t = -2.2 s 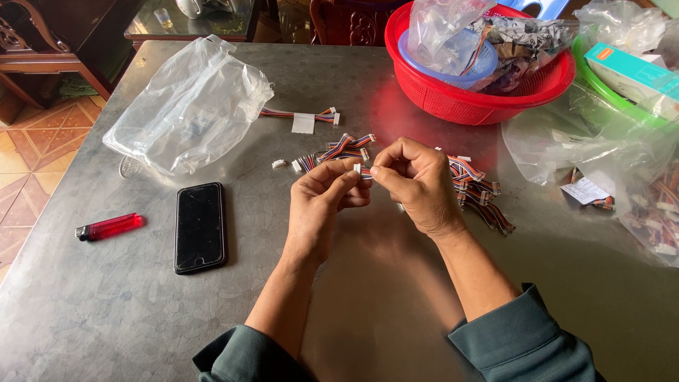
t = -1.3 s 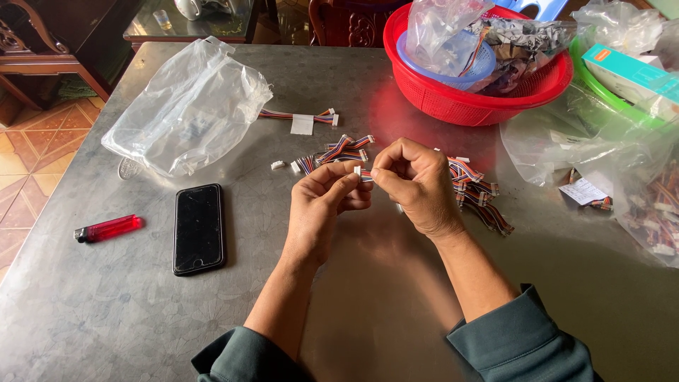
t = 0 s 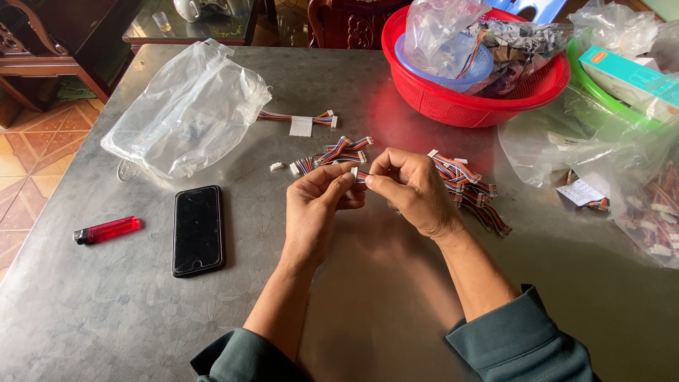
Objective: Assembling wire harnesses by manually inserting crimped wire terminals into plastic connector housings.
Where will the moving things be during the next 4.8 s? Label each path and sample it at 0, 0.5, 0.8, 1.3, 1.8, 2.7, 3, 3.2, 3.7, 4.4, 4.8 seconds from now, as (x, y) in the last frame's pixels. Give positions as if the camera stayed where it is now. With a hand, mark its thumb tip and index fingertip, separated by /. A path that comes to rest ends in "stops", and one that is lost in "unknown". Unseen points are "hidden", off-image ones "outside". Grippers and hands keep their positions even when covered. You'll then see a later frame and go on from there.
multicolored wire harness with white connectors: (362, 176) (365, 176) (365, 176) (365, 176) (360, 179) (424, 160) hidden hidden hidden hidden hidden
multicolored wire bundle with crimped ends: (354, 146) (354, 146) (354, 146) (354, 146) (354, 146) (354, 146) (340, 151) (343, 160) (345, 172) (367, 149) (368, 155)
multicolored wire bundle with crimped ends: (335, 152) (335, 152) (335, 152) (335, 152) (335, 152) (335, 152) (325, 157) (329, 165) (360, 170) stops
left hand: (351, 176)/(357, 166) (352, 173)/(358, 162) (352, 175)/(359, 164) (351, 176)/(356, 165) (348, 176)/(352, 167) (313, 186)/(285, 155) (323, 190)/(316, 166) (321, 189)/(328, 173) (300, 186)/(309, 160) (352, 170)/(356, 174) (369, 183)/(371, 186)
right hand: (368, 178)/(372, 181) (367, 184)/(369, 188) (368, 184)/(368, 188) (367, 186)/(372, 187) (366, 184)/(367, 187) (403, 164)/(406, 154) (358, 165)/(343, 139) (357, 173)/(343, 152) (367, 175)/(364, 171) (355, 163)/(359, 169) (358, 165)/(363, 171)

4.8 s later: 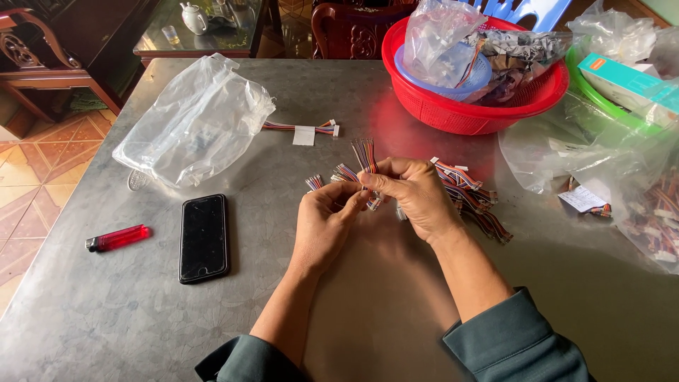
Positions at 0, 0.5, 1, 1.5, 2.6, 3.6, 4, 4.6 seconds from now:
multicolored wire bundle with crimped ends: (367, 164) (379, 172) (374, 169) (378, 177) (361, 161) (367, 171) (390, 162) (384, 164)
left hand: (369, 191)/(371, 194) (372, 200)/(374, 203) (371, 200)/(372, 205) (380, 198)/(379, 202) (365, 186)/(362, 187) (364, 185)/(369, 187) (347, 205)/(342, 188) (352, 197)/(344, 199)
right hand: (358, 174)/(362, 180) (361, 188)/(368, 192) (363, 179)/(373, 184) (368, 163)/(374, 162) (351, 177)/(355, 175) (364, 163)/(364, 157) (379, 153)/(378, 159) (377, 163)/(383, 165)

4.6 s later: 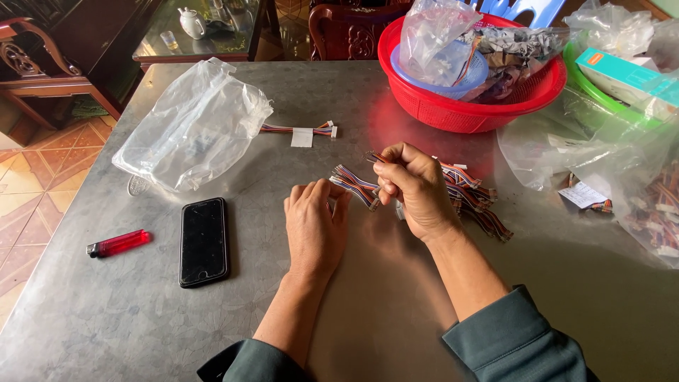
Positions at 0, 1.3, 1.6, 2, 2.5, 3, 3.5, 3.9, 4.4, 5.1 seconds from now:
multicolored wire bundle with crimped ends: (381, 164) (363, 175) (371, 173) (375, 172) (370, 175) (372, 174) (366, 179) (369, 176) stops
small white connector housing: hidden hidden hidden (340, 174) (348, 175) (349, 177) (345, 181) (349, 178) stops
left hand: (350, 198)/(342, 200) (347, 177)/(351, 175) (351, 179)/(354, 179) (340, 176)/(342, 166) (346, 182)/(346, 162) (348, 182)/(348, 161) (351, 187)/(348, 169) (349, 179)/(349, 171) (350, 183)/(352, 167) (351, 185)/(350, 162)
right hand: (374, 164)/(380, 165) (354, 180)/(359, 180) (354, 185)/(359, 179) (361, 180)/(367, 177) (363, 185)/(367, 180) (356, 185)/(362, 181) (351, 190)/(356, 184) (354, 181)/(357, 178) (364, 178)/(367, 174) (367, 184)/(371, 179)

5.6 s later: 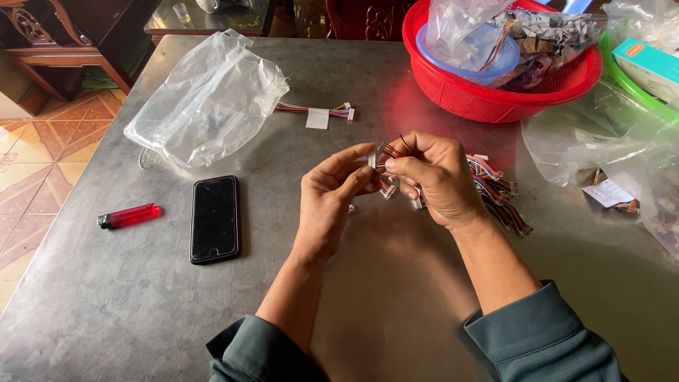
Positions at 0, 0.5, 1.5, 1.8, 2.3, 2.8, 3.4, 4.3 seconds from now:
left hand: (370, 168)/(369, 144) (367, 169)/(367, 144) (370, 163)/(371, 158) (371, 162)/(373, 160) (374, 171)/(373, 149) (375, 172)/(374, 147) (372, 170)/(371, 146) (371, 162)/(373, 159)

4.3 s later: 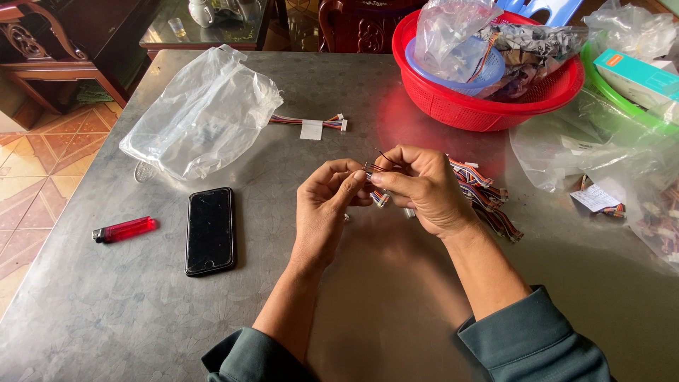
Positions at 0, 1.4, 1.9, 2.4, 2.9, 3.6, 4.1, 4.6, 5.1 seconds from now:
right hand: (373, 179)/(378, 174) (376, 178)/(383, 174) (378, 179)/(381, 174) (374, 178)/(379, 173) (374, 181)/(380, 174) (381, 176)/(392, 173) (381, 177)/(391, 174) (377, 176)/(385, 175) (375, 176)/(381, 171)

